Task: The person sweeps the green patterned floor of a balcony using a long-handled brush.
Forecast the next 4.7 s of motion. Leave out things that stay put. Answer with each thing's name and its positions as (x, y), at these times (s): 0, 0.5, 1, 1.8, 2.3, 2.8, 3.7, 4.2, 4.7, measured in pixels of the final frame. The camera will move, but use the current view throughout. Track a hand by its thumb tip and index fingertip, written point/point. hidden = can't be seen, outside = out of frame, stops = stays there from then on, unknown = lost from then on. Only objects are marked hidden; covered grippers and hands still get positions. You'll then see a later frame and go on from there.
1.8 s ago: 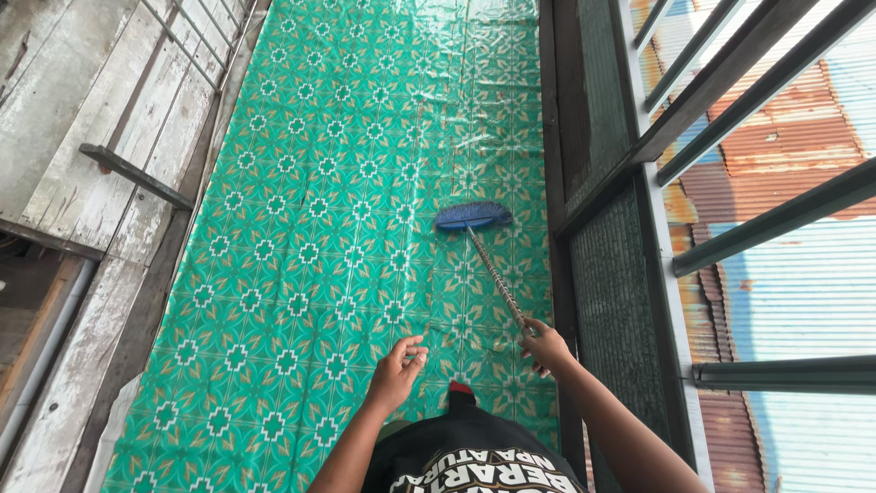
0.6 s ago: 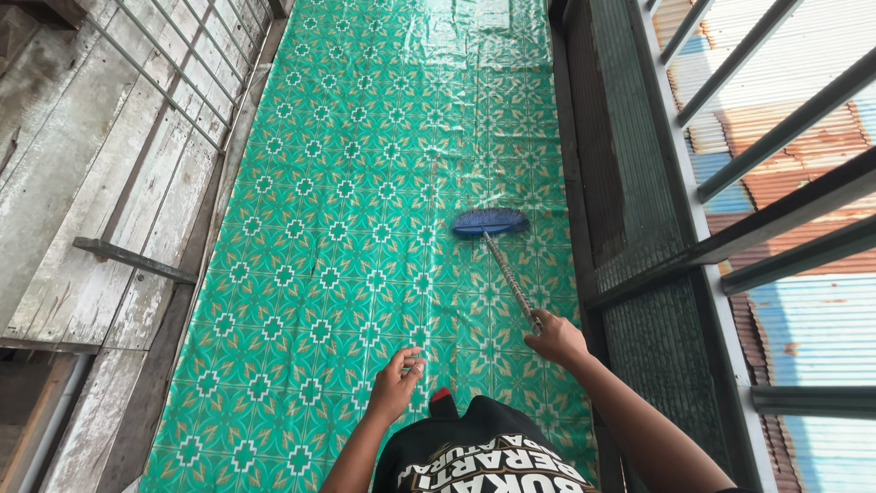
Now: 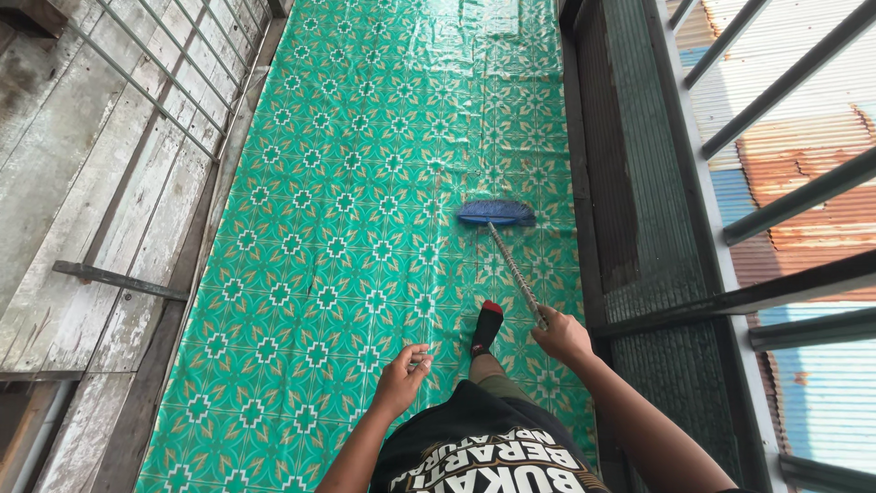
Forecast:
long-handled brush with blue head: (508, 259) (523, 164) (536, 116) (529, 46) (511, 8) outside (464, 11) (487, 17) outside
left hand: (429, 363)/(426, 348) (469, 232)/(466, 221) (485, 182)/(483, 177) (494, 97)/(493, 98) (478, 78)/(477, 80) (465, 67)/(464, 70) (475, 63)/(464, 63) (506, 66)/(503, 60) (522, 13)/(519, 8)
right hand: (536, 331)/(541, 305) (547, 225)/(551, 207) (567, 149)/(566, 146) (569, 49)/(565, 58) (546, 4)/(542, 15) outside/(518, 7) outside outside outside

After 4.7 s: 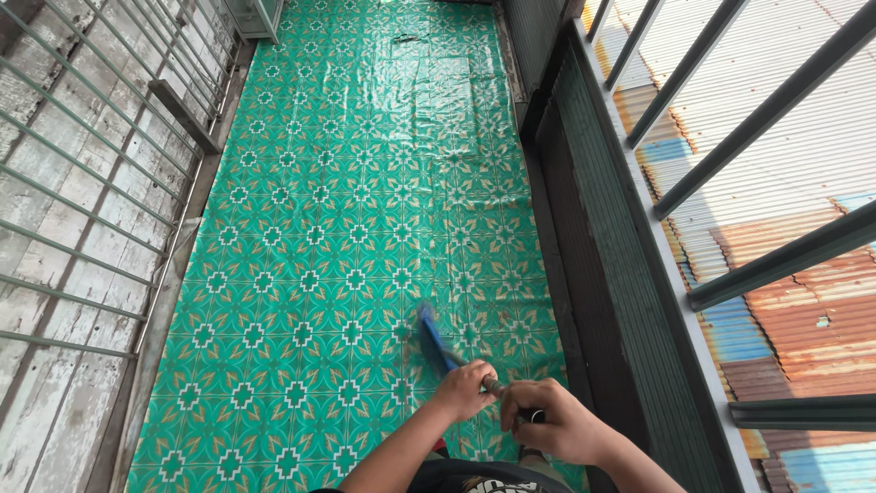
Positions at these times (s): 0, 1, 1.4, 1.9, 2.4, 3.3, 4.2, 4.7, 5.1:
long-handled brush with blue head: (463, 367) (460, 382) (422, 434) (487, 376) (417, 444) (512, 412) outside outside outside
left hand: (498, 394)/(493, 379) (493, 405)/(486, 388) (469, 441)/(453, 431) (516, 396)/(512, 382) (458, 442)/(450, 425) (495, 435)/(492, 408) outside outside outside
right hand: (522, 432)/(514, 432) (522, 452)/(524, 453) (513, 451)/(516, 461) (531, 453)/(536, 455) (505, 437)/(498, 442) (599, 434)/(591, 431) outside outside outside

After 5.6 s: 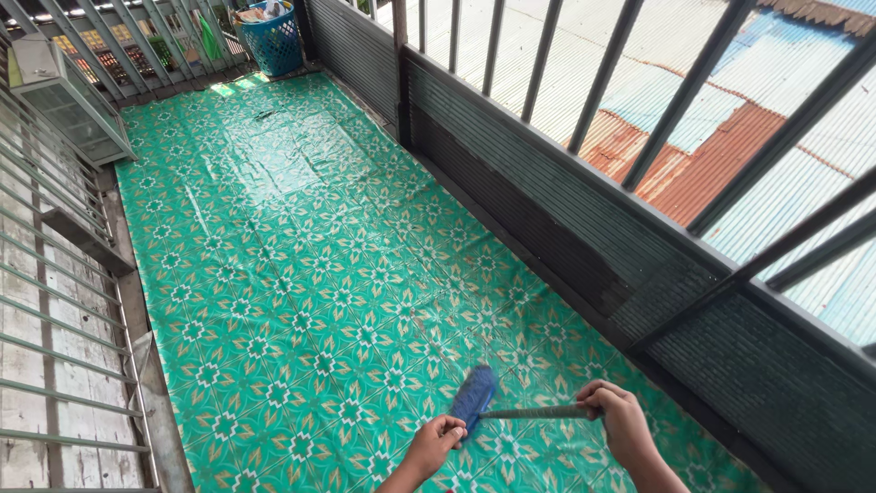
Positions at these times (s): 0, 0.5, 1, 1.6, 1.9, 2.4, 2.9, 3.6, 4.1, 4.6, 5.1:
long-handled brush with blue head: (517, 414) (515, 464) outside outside outside outside (394, 391) (383, 324) (469, 348) (430, 306) (395, 261)
left hand: (460, 430)/(463, 428) outside outside outside outside outside (415, 436)/(426, 421) (411, 369)/(416, 357) (473, 398)/(491, 392) (451, 360)/(455, 343) (421, 314)/(421, 298)
right hand: (600, 392)/(584, 390) outside outside outside outside outside (378, 443)/(383, 450) (398, 399)/(393, 399) (408, 373)/(415, 378) (431, 335)/(431, 336) (421, 318)/(419, 310)

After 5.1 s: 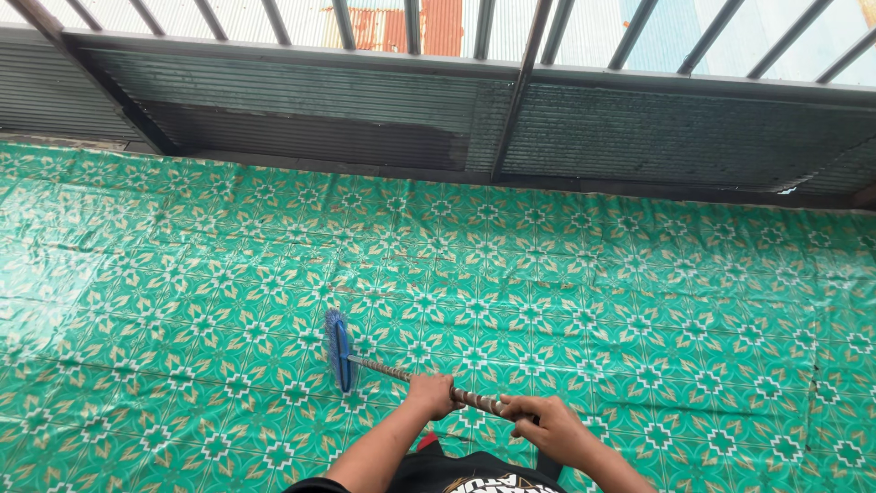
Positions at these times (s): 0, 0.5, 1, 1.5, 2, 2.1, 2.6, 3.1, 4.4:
long-handled brush with blue head: (411, 379) (463, 383) (417, 379) (422, 376) (476, 388) (482, 389) (470, 384) (411, 371) (331, 310)
left hand: (464, 408)/(446, 391) (513, 414)/(498, 398) (467, 407)/(456, 394) (460, 402)/(457, 381) (433, 405)/(417, 383) (439, 410)/(422, 390) (451, 420)/(438, 404) (434, 399)/(425, 390) (335, 363)/(334, 363)
right hand: (518, 421)/(504, 414) (513, 395)/(518, 396) (467, 385)/(481, 395) (489, 388)/(495, 389) (557, 372)/(557, 367) (558, 373)/(557, 369) (562, 371)/(562, 371) (503, 379)/(493, 370) (403, 314)/(404, 313)

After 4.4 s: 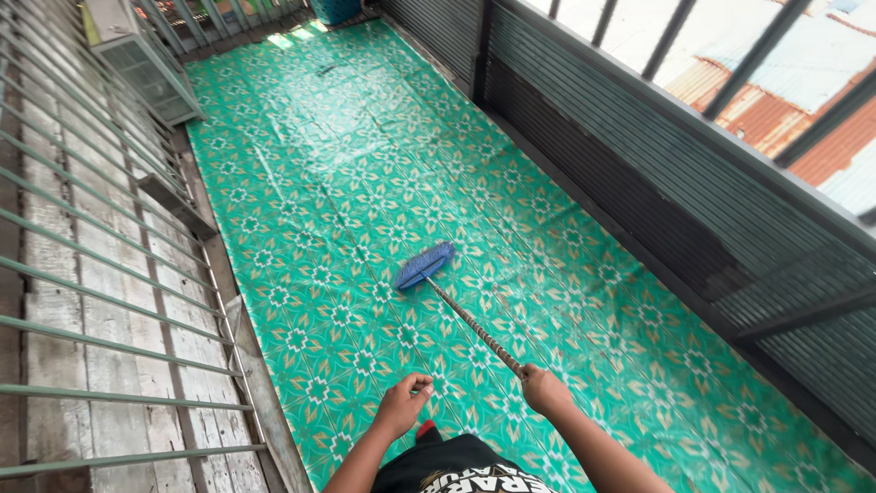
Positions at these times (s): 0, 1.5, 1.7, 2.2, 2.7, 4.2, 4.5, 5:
long-handled brush with blue head: (463, 314) (457, 313) (458, 306) (444, 359) (446, 358) (412, 380) (401, 389) (360, 335)
left hand: (430, 390)/(429, 382) (426, 379)/(426, 373) (419, 381)/(418, 375) (454, 376)/(454, 369) (447, 380)/(447, 373) (439, 428)/(440, 418) (423, 437)/(423, 427) (359, 413)/(360, 406)
right hand: (524, 379)/(524, 374) (514, 379)/(515, 371) (511, 358)/(510, 353) (555, 441)/(553, 426) (538, 431)/(535, 422) (511, 478)/(509, 449) (490, 475)/(489, 455) (422, 409)/(427, 388)

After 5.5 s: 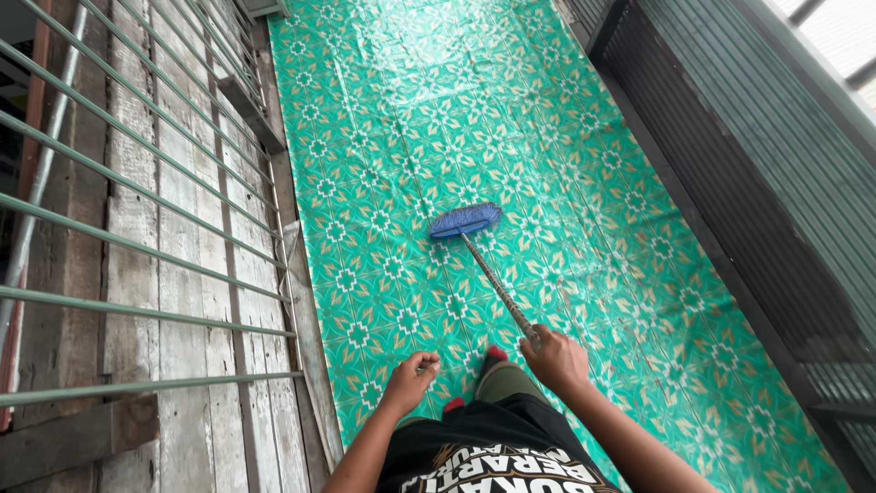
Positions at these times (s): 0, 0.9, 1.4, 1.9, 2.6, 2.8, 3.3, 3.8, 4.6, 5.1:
long-handled brush with blue head: (487, 271) (530, 109) (525, 39) outside outside outside outside (478, 8) outside (503, 29)
left hand: (438, 366)/(437, 359) (466, 210)/(464, 212) (466, 136)/(464, 139) (440, 63)/(441, 68) (486, 21)/(484, 27) (508, 30)/(506, 30) (498, 39)/(491, 47) (492, 41)/(475, 51) (496, 35)/(491, 43) (505, 67)/(498, 73)
right hand: (521, 342)/(533, 331) (556, 122)/(560, 108) (537, 30)/(540, 35) outside outside outside outside outside outside outside

